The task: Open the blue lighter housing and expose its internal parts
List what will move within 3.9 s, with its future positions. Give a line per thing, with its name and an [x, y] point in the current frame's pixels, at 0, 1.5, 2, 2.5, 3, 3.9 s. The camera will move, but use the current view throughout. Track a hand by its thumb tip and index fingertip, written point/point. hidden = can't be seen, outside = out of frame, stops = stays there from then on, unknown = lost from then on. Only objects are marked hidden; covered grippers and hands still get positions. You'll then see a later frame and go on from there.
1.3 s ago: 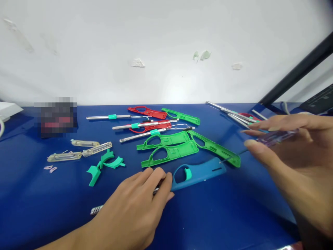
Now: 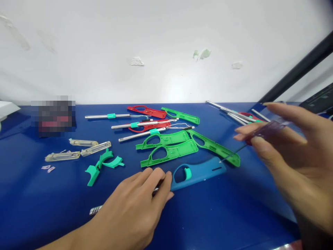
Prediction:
blue utility lighter: [179, 179] [179, 185] [189, 197] [187, 191] [186, 195] [189, 190]
screwdriver with clear purple handle: [255, 137] hidden hidden hidden [256, 167] [69, 131]
left hand: [168, 192]/[173, 177] [172, 196]/[165, 186] [179, 213]/[171, 198] [168, 203]/[171, 196] [171, 206]/[175, 197] [185, 207]/[172, 193]

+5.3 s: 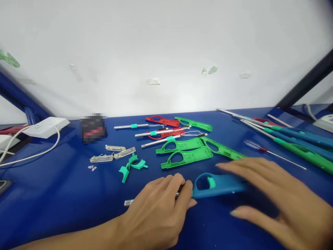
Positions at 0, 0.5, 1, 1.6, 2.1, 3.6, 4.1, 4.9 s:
blue utility lighter: [203, 189] [208, 193] [215, 197] [200, 192] [213, 192] stops

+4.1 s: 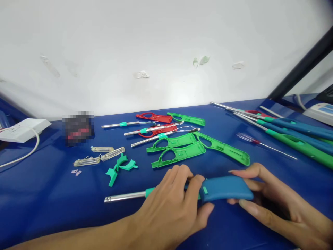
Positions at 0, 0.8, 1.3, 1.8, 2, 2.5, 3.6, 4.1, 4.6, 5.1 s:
blue utility lighter: [205, 190] [205, 188] [207, 187] [209, 191] [209, 192] [209, 195] [212, 197] [215, 197] [197, 186] [194, 205]
blue lighter housing half: hidden hidden hidden hidden hidden hidden hidden hidden [203, 128] [184, 155]
clear lighter fuel tank: hidden hidden hidden hidden hidden hidden hidden hidden [228, 182] [229, 190]
left hand: [207, 200]/[203, 181] [209, 199]/[203, 178] [208, 195]/[205, 175] [209, 199]/[207, 180] [207, 198]/[206, 180] [201, 196]/[206, 181] [210, 202]/[210, 186] [211, 204]/[212, 185] [186, 139]/[186, 161] [177, 153]/[184, 151]

